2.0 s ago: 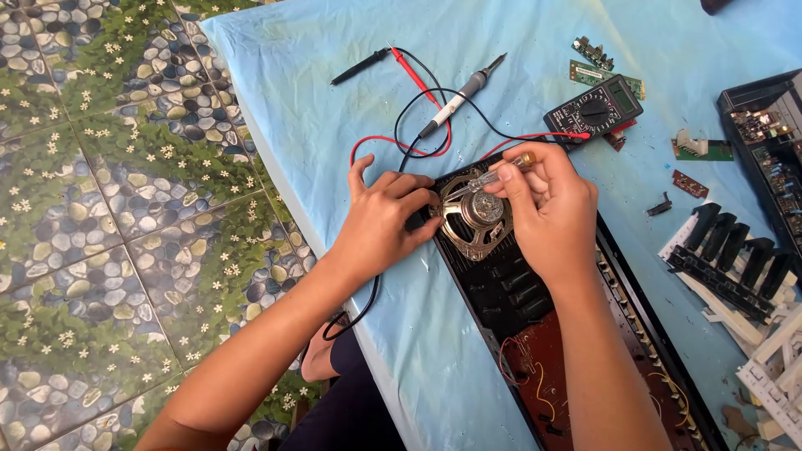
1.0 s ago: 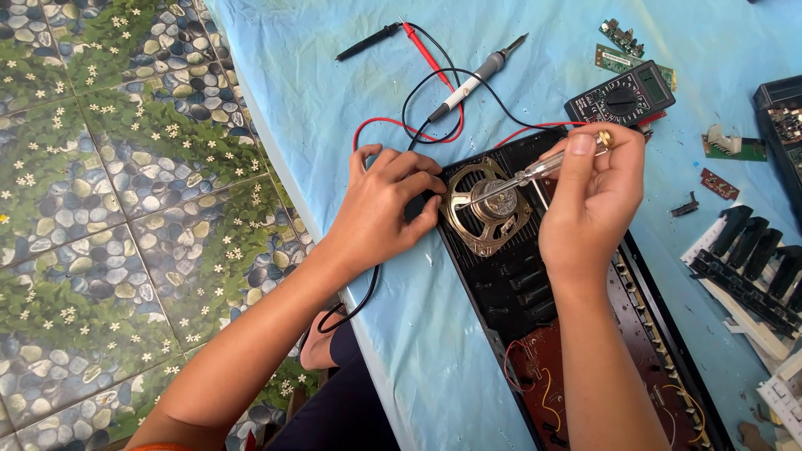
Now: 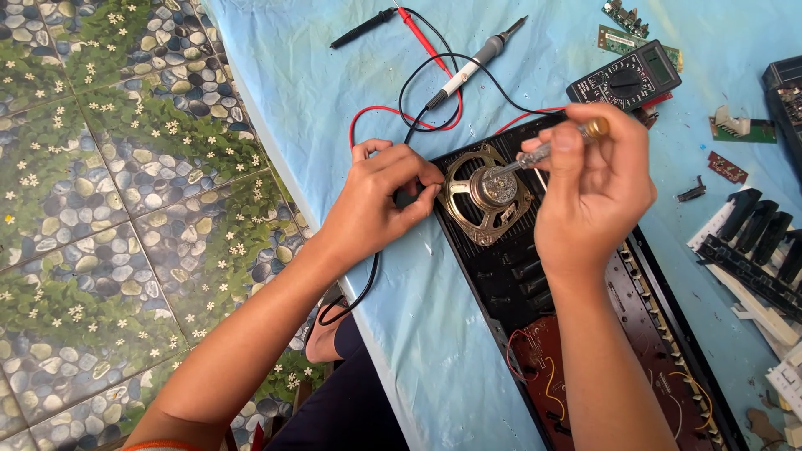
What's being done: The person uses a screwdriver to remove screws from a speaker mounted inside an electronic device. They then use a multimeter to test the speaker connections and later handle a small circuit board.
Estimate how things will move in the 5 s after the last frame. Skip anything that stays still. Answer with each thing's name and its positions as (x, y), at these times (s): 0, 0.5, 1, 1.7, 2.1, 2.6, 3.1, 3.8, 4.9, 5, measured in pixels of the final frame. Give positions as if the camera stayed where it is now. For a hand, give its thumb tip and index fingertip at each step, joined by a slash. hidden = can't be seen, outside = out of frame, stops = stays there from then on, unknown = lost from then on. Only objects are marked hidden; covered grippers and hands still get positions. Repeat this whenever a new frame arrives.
clear-handled tester screwdriver: (533, 155) (500, 171) (504, 173) (519, 167) (518, 167) (516, 163) (492, 175) (455, 195) (449, 156) (451, 150)
left hand: (436, 186)/(437, 185) (439, 193)/(444, 190) (440, 190)/(449, 188) (441, 194)/(444, 169) (440, 193)/(448, 167) (430, 193)/(449, 167) (422, 181)/(430, 173) (413, 179)/(423, 170) (409, 175)/(424, 166) (415, 182)/(425, 178)
right hand: (569, 129)/(572, 114) (490, 157)/(502, 135) (517, 148)/(522, 145) (560, 145)/(563, 139) (555, 147)/(559, 142) (550, 142)/(552, 138) (463, 166)/(467, 165) (460, 190)/(463, 196) (453, 176)/(458, 168) (449, 174)/(460, 171)

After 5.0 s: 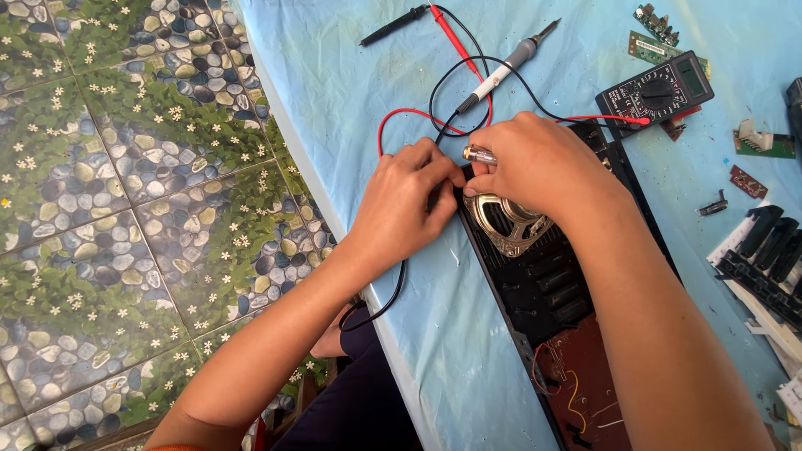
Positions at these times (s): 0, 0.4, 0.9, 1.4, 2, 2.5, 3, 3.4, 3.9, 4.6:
clear-handled tester screwdriver: (485, 157) (491, 152) (592, 153) (551, 166) (539, 161) (519, 174) (510, 181) (511, 185) (488, 179) (496, 184)
left hand: (446, 188)/(457, 185) (452, 198)/(457, 198) (460, 198)/(469, 182) stops
right hand: (480, 181)/(493, 179) (479, 193)/(497, 188) (606, 92)/(590, 112) (575, 145)/(572, 147) (562, 139)/(558, 140) (526, 160)/(565, 167) (518, 160)/(574, 168) (517, 194)/(562, 185) (488, 189)/(526, 177) (506, 181)/(541, 179)

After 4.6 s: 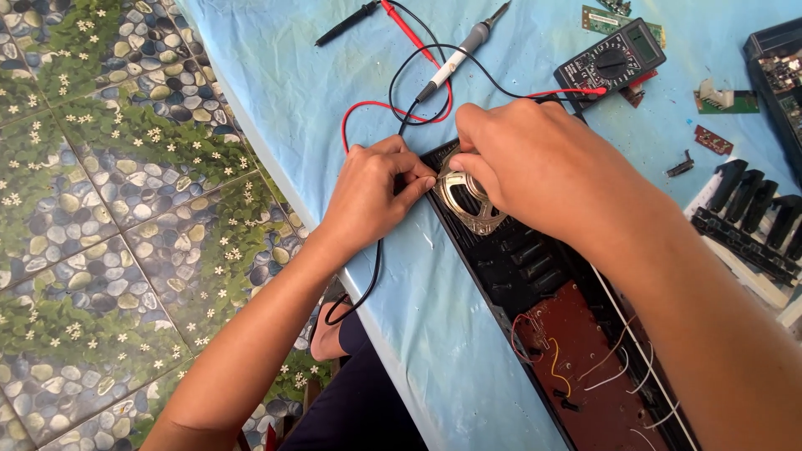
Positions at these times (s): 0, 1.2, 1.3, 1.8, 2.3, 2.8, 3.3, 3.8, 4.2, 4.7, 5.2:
clear-handled tester screwdriver: (454, 165) (662, 177) (644, 187) (620, 181) (601, 181) (597, 176) (590, 169) (594, 176) (584, 178) (571, 177) (562, 176)
left hand: (430, 179)/(432, 181) (532, 47)/(573, 6) (556, 61)/(520, 80) (533, 105)/(536, 121) (507, 168)/(513, 171) (505, 174)/(516, 184) (511, 175)/(521, 185) (507, 172)/(520, 183) stops
right hand: (463, 161)/(495, 156) (680, 184)/(673, 171) (664, 197)/(660, 181) (637, 191)/(633, 181) (620, 184)/(617, 185) (618, 174)/(616, 185) (607, 150)/(623, 173) (607, 149)/(625, 179) (586, 181)/(617, 180) (584, 183)/(611, 185) (570, 168)/(615, 165)

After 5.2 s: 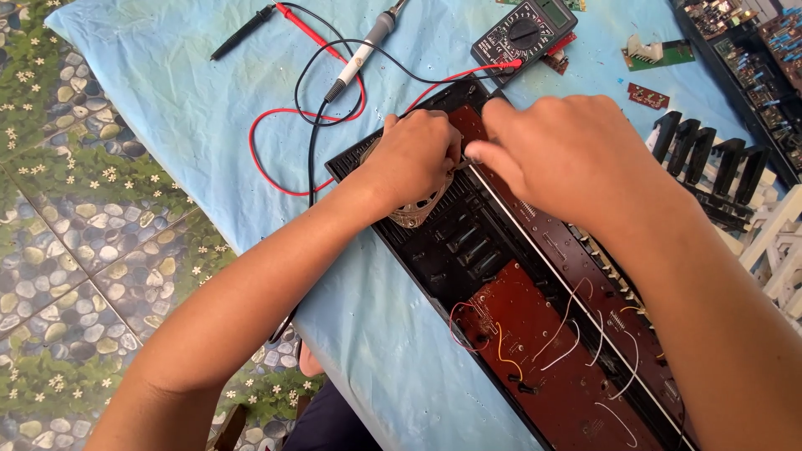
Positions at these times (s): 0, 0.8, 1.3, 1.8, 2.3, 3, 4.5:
clear-handled tester screwdriver: (472, 159) (485, 150) (494, 146) (487, 165) (472, 159) (485, 153) (484, 147)
left hand: (430, 160)/(449, 169) (441, 158)/(452, 165) (445, 156)/(453, 164) (442, 155)/(448, 150) stops
right hand: (478, 150)/(522, 140) (485, 124)/(529, 150) (510, 147)/(520, 142) (500, 172)/(534, 168) (484, 158)/(519, 149) (506, 156)/(511, 150) (492, 131)/(509, 136)

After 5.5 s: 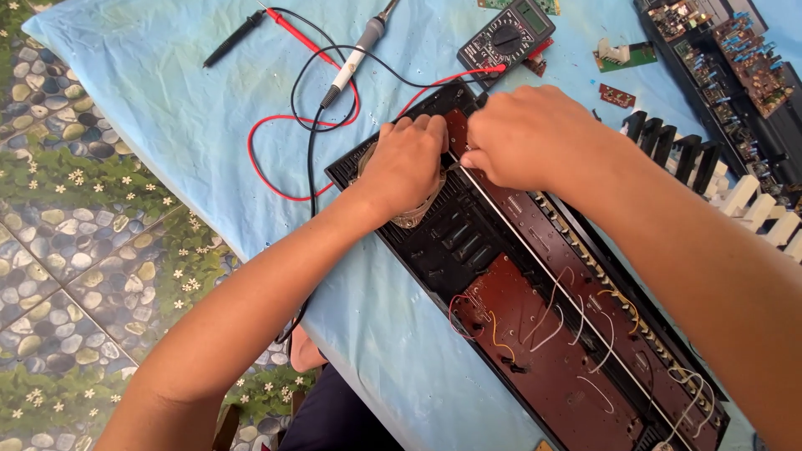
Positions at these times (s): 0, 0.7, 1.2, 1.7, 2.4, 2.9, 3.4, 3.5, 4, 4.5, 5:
clear-handled tester screwdriver: (466, 155) (530, 200) (475, 228) (462, 224) (438, 216) (436, 217) (436, 219) (433, 219) (438, 209) (452, 218) (478, 221)
left hand: (436, 156)/(439, 149) (420, 192)/(433, 198) (423, 226)/(410, 224) (419, 227)/(405, 227) (416, 235)/(399, 231) (395, 214)/(415, 208) (373, 209)/(430, 194) (374, 206)/(431, 194) (379, 212)/(429, 197) (387, 219)/(433, 189) (387, 229)/(437, 194)
right hand: (467, 160)/(503, 151) (542, 215)/(535, 199) (488, 238)/(480, 232) (472, 226)/(471, 231) (441, 204)/(481, 210) (436, 208)/(490, 200) (451, 225)/(478, 216) (434, 210)/(473, 197) (445, 207)/(469, 201) (444, 225)/(481, 231) (478, 232)/(499, 220)

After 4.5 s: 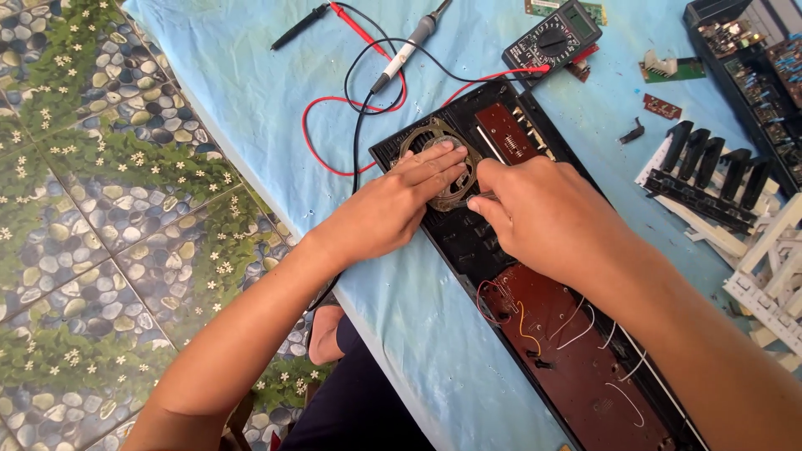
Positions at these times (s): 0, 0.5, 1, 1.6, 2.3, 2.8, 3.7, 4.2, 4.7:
clear-handled tester screwdriver: (484, 198) (510, 199) outside outside outside outside stops
left hand: (420, 195)/(467, 169) (419, 202)/(471, 172) (535, 324)/(545, 306) outside outside outside outside outside outside
right hand: (476, 203)/(512, 210) (510, 209)/(532, 199) outside outside outside outside outside outside outside

